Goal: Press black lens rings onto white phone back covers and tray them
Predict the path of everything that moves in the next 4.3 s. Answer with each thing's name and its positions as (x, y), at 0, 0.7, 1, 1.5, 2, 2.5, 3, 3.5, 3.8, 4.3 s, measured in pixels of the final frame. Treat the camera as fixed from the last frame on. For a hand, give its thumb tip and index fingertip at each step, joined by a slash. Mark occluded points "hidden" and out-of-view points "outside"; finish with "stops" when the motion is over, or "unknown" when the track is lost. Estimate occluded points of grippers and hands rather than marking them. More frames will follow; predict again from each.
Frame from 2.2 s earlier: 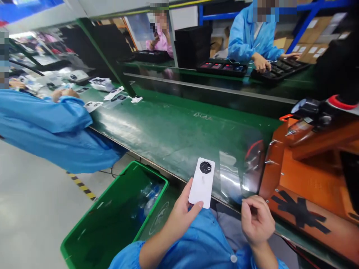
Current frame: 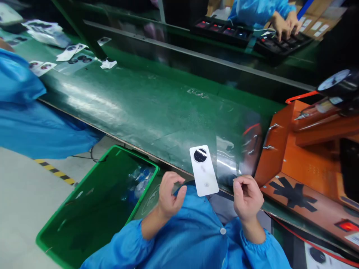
white phone back cover: (204, 170) (200, 174) (201, 177) (194, 170) (200, 170) stops
small clear plastic film: hidden hidden hidden hidden hidden hidden hidden (218, 221) (214, 219) (210, 210)
left hand: (187, 186)/(187, 179) (198, 193)/(196, 199) (196, 195)/(195, 202) (192, 188)/(191, 192) (194, 179)/(195, 188) (190, 189)/(196, 202) (216, 211)/(217, 211) (217, 226)/(215, 225) (207, 213)/(205, 214) (204, 205)/(201, 207)
right hand: (235, 182)/(234, 183) (244, 188)/(244, 168) (236, 182)/(236, 173) (246, 198)/(244, 201) (241, 217)/(238, 216) (237, 217)/(237, 220) (235, 216)/(237, 217) (222, 230)/(221, 224) (221, 227)/(221, 220) (219, 211)/(218, 217)

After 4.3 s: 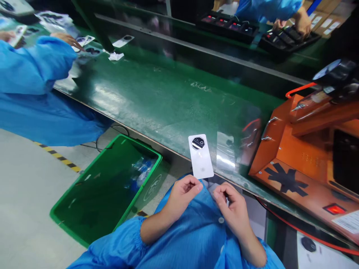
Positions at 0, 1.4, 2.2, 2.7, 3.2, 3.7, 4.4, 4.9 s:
white phone back cover: (201, 156) (201, 156) (201, 156) (201, 156) (199, 169) (206, 184) (214, 192) (213, 191)
small clear plastic film: (208, 191) (212, 189) (214, 190) (211, 190) (219, 194) (220, 222) hidden hidden
left hand: (202, 185)/(200, 189) (197, 190)/(198, 189) (202, 184)/(204, 188) (197, 181)/(198, 182) (199, 174)/(190, 187) (203, 190)/(196, 205) (218, 199)/(205, 210) (206, 185)/(208, 179)
right hand: (216, 192)/(215, 198) (224, 186)/(221, 188) (222, 191)/(219, 185) (220, 188)/(219, 194) (231, 192)/(228, 195) (230, 212)/(226, 216) (238, 204)/(236, 210) (231, 205)/(229, 211)

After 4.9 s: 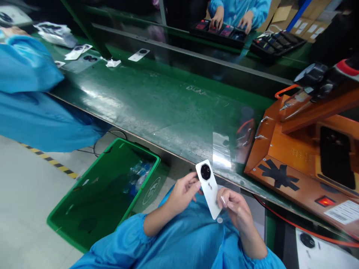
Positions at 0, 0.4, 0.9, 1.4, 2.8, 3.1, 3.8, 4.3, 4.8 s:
white phone back cover: (210, 189) (207, 190) (206, 189) (207, 191) (216, 191) (214, 188) (211, 179) (211, 182) (212, 178)
small clear plastic film: hidden hidden hidden hidden (229, 220) (229, 216) (228, 206) (228, 208) (223, 209)
left hand: (203, 184)/(205, 178) (198, 177)/(199, 184) (198, 181)/(200, 182) (200, 184)/(203, 183) (209, 182)/(211, 172) (208, 181)/(208, 172) (205, 165)/(209, 161) (206, 173)/(208, 163) (210, 177)/(207, 169)
right hand: (227, 201)/(226, 208) (220, 207)/(222, 214) (218, 210)/(221, 217) (221, 208)/(222, 216) (233, 207)/(230, 214) (229, 205)/(227, 212) (237, 198)/(233, 203) (238, 195)/(234, 201) (230, 193)/(227, 198)

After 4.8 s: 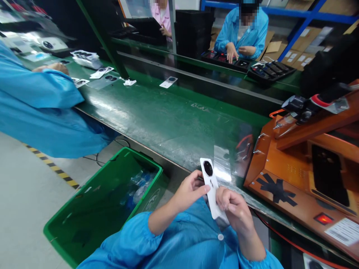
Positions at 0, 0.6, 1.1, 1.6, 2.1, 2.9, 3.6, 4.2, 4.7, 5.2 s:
white phone back cover: (212, 188) (211, 182) (211, 183) (211, 184) (211, 184) (210, 183) (294, 191) (321, 170) (324, 173) (323, 175)
left hand: (210, 188)/(208, 181) (205, 190)/(204, 184) (196, 193)/(201, 179) (201, 198)/(201, 180) (202, 197)/(202, 179) (202, 194)/(202, 179) (192, 173)/(196, 159) (195, 175)/(196, 161) (195, 175)/(196, 161) (236, 186)/(237, 163)
right hand: (229, 203)/(227, 210) (215, 165)/(216, 171) (215, 165)/(214, 170) (214, 168)/(213, 172) (215, 168)/(215, 172) (215, 169)/(216, 171) (316, 226)/(310, 207) (343, 194)/(328, 177) (325, 196)/(325, 180) outside

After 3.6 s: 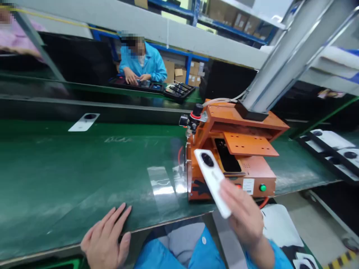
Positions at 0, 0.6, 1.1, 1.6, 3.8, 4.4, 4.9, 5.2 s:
white phone back cover: (214, 182) (225, 151) (226, 153) (226, 154) hidden hidden hidden hidden
white phone back cover: (84, 122) (84, 122) (84, 122) (84, 122) (104, 158) (108, 204) stops
clear plastic film strip: (162, 188) (162, 188) (162, 188) (162, 188) (162, 188) (161, 208) (157, 236) (157, 243)
left hand: (125, 231)/(123, 209) (131, 229)/(128, 210) (132, 229)/(128, 210) (176, 210)/(166, 188) (93, 162)/(90, 153) (139, 244)/(138, 260) (143, 220)/(142, 215) (154, 210)/(149, 199)
right hand: (228, 204)/(218, 194) (235, 164)/(227, 157) (230, 171)/(226, 159) (270, 187)/(276, 181) (184, 241)/(177, 242) (179, 264)/(168, 263) outside outside

